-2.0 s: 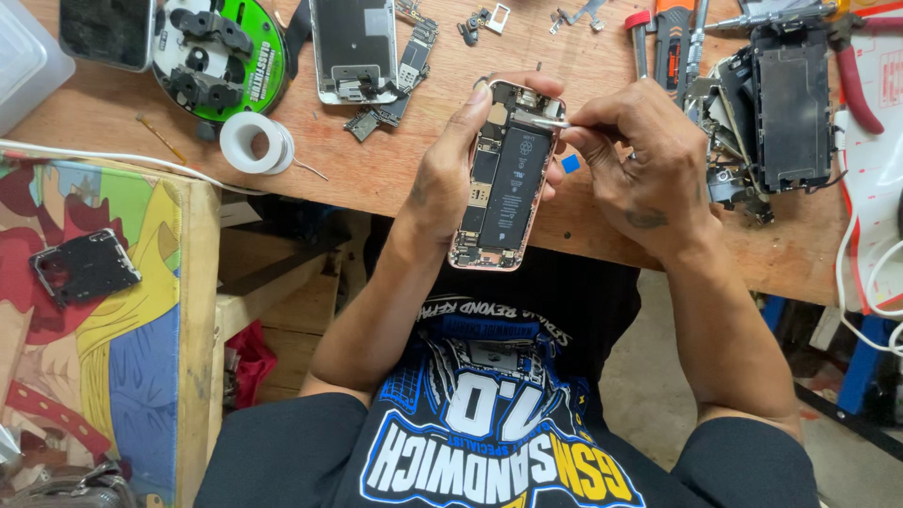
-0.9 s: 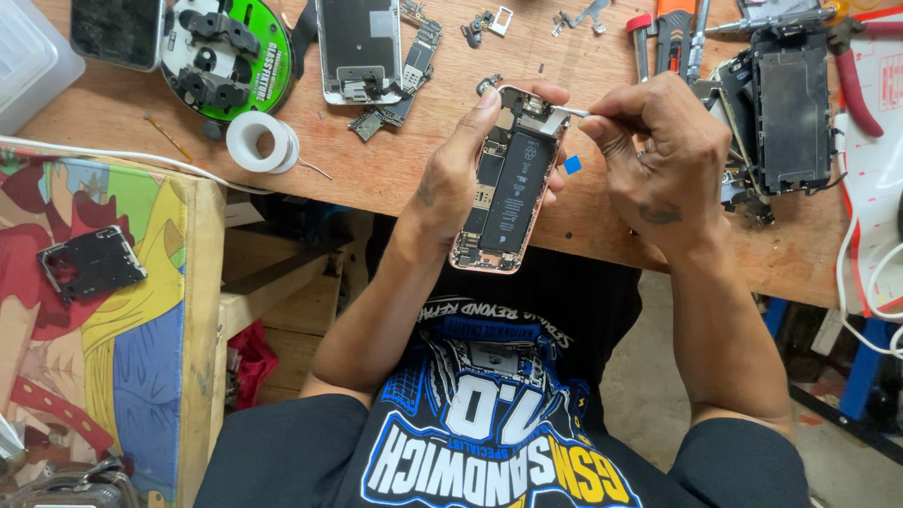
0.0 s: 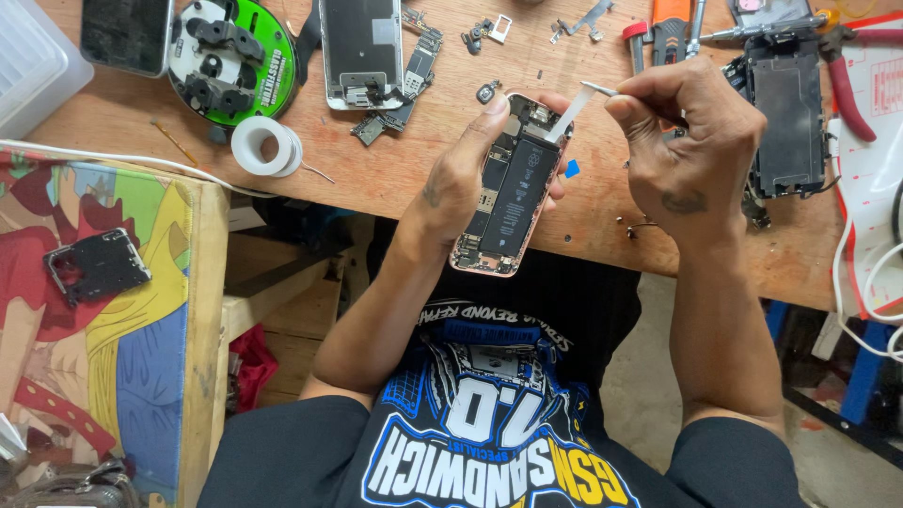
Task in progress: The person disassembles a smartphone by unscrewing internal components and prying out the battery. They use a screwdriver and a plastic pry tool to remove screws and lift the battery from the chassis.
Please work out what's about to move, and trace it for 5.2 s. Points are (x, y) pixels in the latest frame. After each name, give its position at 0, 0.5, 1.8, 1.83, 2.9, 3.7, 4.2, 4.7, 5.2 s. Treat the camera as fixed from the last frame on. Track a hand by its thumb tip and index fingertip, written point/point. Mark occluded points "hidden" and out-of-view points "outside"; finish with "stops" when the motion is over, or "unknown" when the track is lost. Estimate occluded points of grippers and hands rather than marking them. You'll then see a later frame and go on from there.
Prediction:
metal tweezers: (624, 97) (648, 83) (682, 56) (669, 70) (587, 131) (613, 110) (629, 100) (653, 84) (676, 67)
white stretchy battery adhesive strip: (569, 113) (580, 104) (597, 86) (590, 93) (547, 127) (560, 119) (569, 110) (582, 103) (596, 94)
right hand: (611, 97)/(634, 94) (641, 80)/(655, 80) (670, 48)/(689, 43) (657, 62)/(675, 56) (582, 145)/(590, 125) (598, 121)/(614, 102) (613, 105)/(631, 90) (636, 90)/(656, 82) (664, 72)/(679, 65)

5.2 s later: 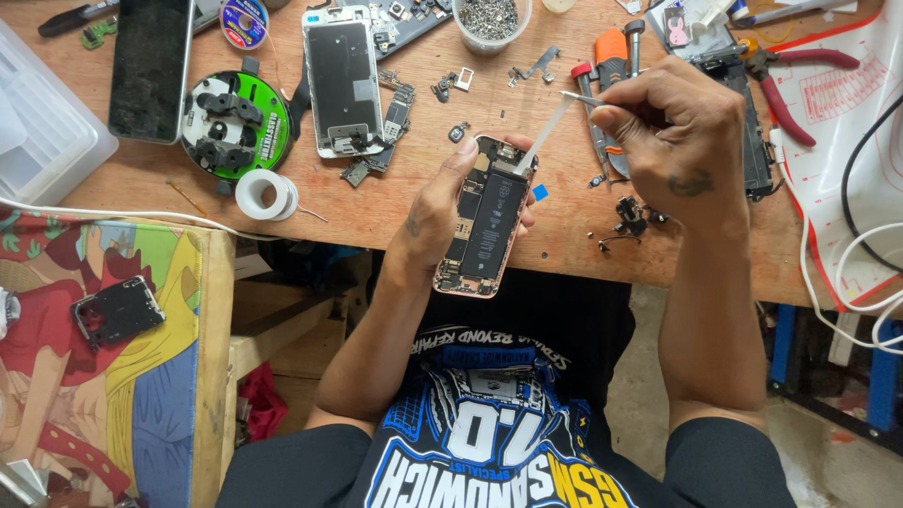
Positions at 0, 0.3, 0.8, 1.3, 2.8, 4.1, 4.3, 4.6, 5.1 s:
metal tweezers: (607, 106) (620, 96) (641, 78) (670, 42) (548, 174) (573, 138) (580, 134) (591, 123) (620, 103)
white stretchy battery adhesive strip: (545, 134) (552, 130) (565, 120) (582, 104) (500, 169) (524, 154) (528, 150) (536, 146) (552, 136)
right hand: (597, 111)/(609, 103) (609, 102)/(624, 92) (637, 84)/(649, 82) (679, 59)/(687, 52) (546, 197)/(544, 159) (568, 141)/(584, 137) (575, 135)/(591, 131) (593, 125)/(602, 120) (618, 107)/(634, 106)

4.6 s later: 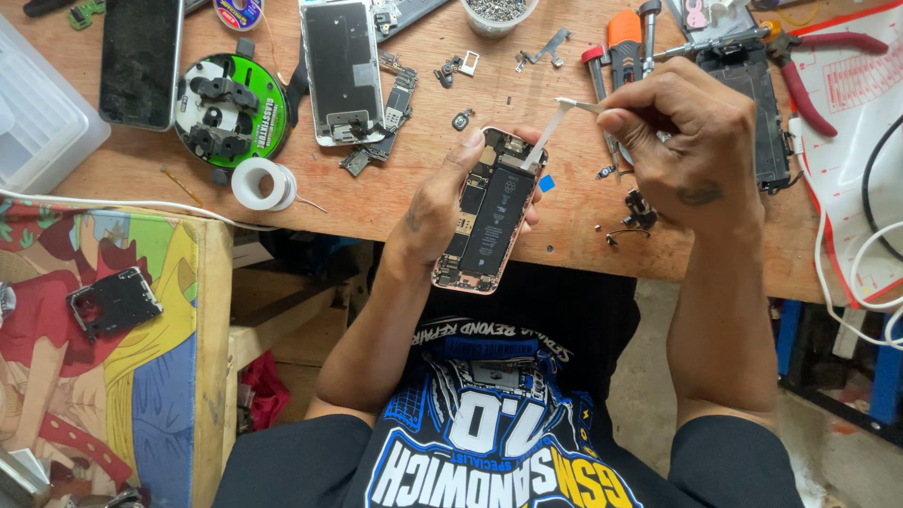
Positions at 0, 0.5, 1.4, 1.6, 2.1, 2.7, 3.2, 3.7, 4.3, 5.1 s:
metal tweezers: (604, 110) (635, 89) (703, 43) (716, 20) (650, 82) (579, 148) (548, 168) (548, 167) (552, 156) (601, 100)
white stretchy battery adhesive strip: (545, 134) (562, 123) (598, 98) (607, 86) (621, 76) (529, 150) (512, 161) (515, 159) (523, 154) (548, 124)
right hand: (606, 112)/(615, 106) (634, 93)/(650, 92) (713, 67)/(725, 60) (733, 56)/(739, 45) (802, 17)/(786, 19) (578, 139)/(584, 133) (546, 173)/(547, 162) (544, 171)/(548, 164) (542, 157)/(557, 154) (599, 89)/(614, 105)

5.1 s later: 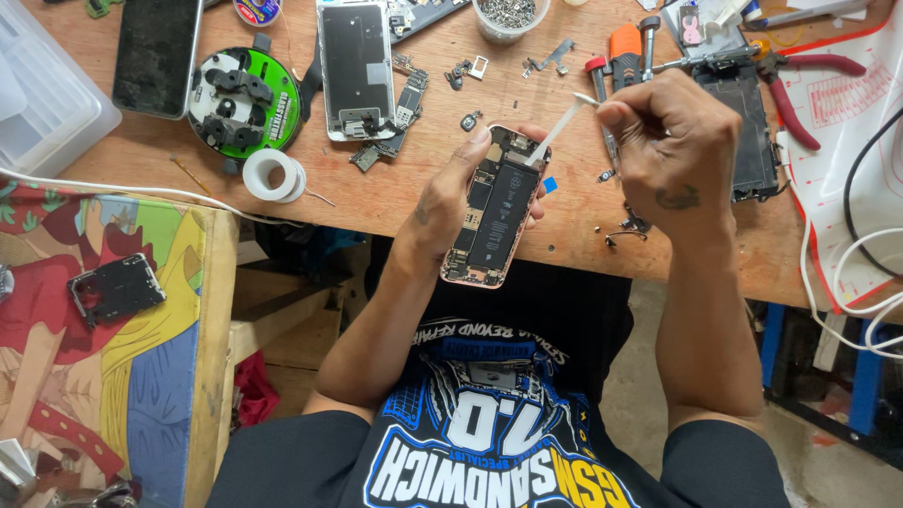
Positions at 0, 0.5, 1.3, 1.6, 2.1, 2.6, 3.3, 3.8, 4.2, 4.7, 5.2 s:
metal tweezers: (607, 109) (660, 61) (572, 159) (559, 183) (558, 173) (575, 143) hidden hidden hidden hidden hidden
white stretchy battery adhesive strip: (556, 130) (588, 107) (535, 155) (526, 171) (526, 163) (539, 148) (551, 146) (560, 145) (571, 137) (582, 147) (575, 160)
left hand: (475, 126)/(539, 138) (480, 133)/(544, 136) (470, 130)/(536, 136) (472, 132)/(534, 136) (470, 133)/(531, 133) (472, 129)/(535, 132) (474, 136)/(538, 143) (463, 129)/(531, 124) (450, 130)/(518, 120) (446, 128)/(512, 111) (461, 130)/(518, 114)
right hand: (605, 98)/(619, 114) (675, 58)/(676, 80) (558, 164)/(572, 152) (543, 198)/(552, 179) (546, 186)/(554, 169) (563, 147)/(575, 140) (725, 36)/(730, 60) (568, 151)/(570, 150) (578, 146)/(576, 139) (591, 150)/(593, 157) (578, 168)/(571, 157)

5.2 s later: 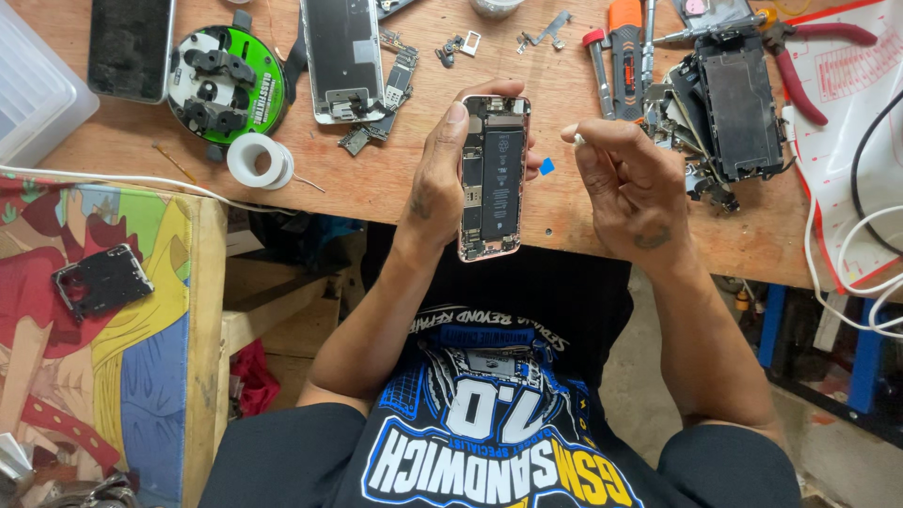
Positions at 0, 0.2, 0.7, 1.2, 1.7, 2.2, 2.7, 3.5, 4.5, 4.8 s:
metal tweezers: hidden hidden hidden (606, 163) (626, 161) (653, 158) (689, 155) (567, 145) hidden hidden
white stretchy battery adhesive strip: (578, 138) (597, 137) (573, 156) (580, 143) (591, 136) hidden hidden hidden hidden hidden
left hand: (456, 107)/(517, 89) (459, 108)/(521, 87) (463, 105)/(524, 84) (461, 109)/(522, 90) (461, 110)/(521, 93) (456, 111)/(518, 92) (456, 118)/(532, 128) (455, 116)/(529, 108) (468, 111)/(519, 91) (467, 112)/(520, 93)
right hand: (581, 147)/(574, 135) (592, 145)/(586, 134) (572, 154)/(572, 146) (593, 149)/(580, 128) (593, 136)/(597, 128) (623, 149)/(645, 172) (731, 130)/(675, 94) (561, 163)/(553, 117) (596, 165)/(589, 156) (607, 161)/(618, 157)

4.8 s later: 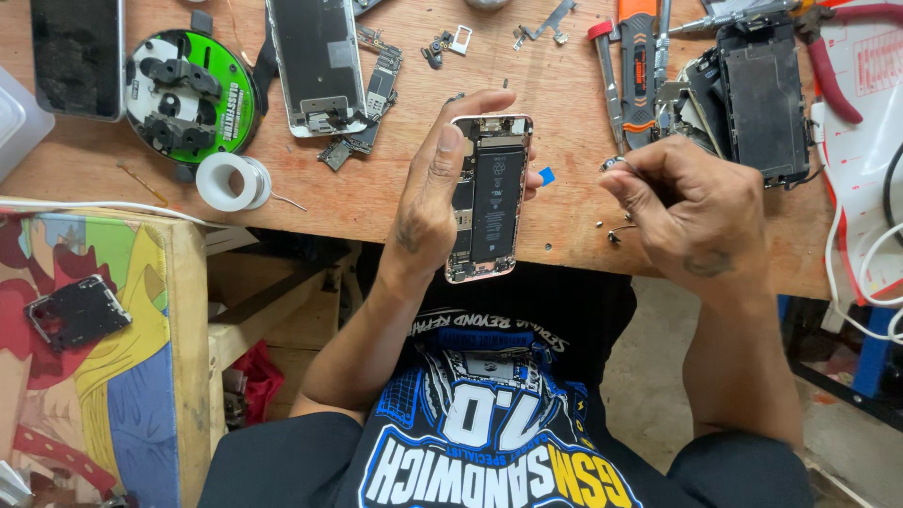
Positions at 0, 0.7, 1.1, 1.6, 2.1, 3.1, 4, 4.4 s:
opened rose-gold smartphone with black battery: (490, 198) (488, 198) (484, 199) (488, 204) (493, 206) (505, 212) (501, 212) (464, 181)
metal tweezers: hidden hidden (628, 224) (575, 188) (547, 160) (544, 175) (595, 176) (668, 185)
left hand: (448, 129)/(509, 99) (447, 128)/(509, 100) (443, 129)/(508, 102) (489, 210)/(516, 115) (488, 214)/(524, 126) (541, 234)/(552, 130) (524, 224)/(537, 119) (465, 161)/(474, 82)
right hand: (608, 173)/(621, 168) (622, 172)/(613, 161) (607, 178)/(612, 165) (585, 187)/(568, 155) (556, 161)/(552, 154) (571, 184)/(545, 166) (602, 190)/(598, 166) (652, 186)/(674, 179)

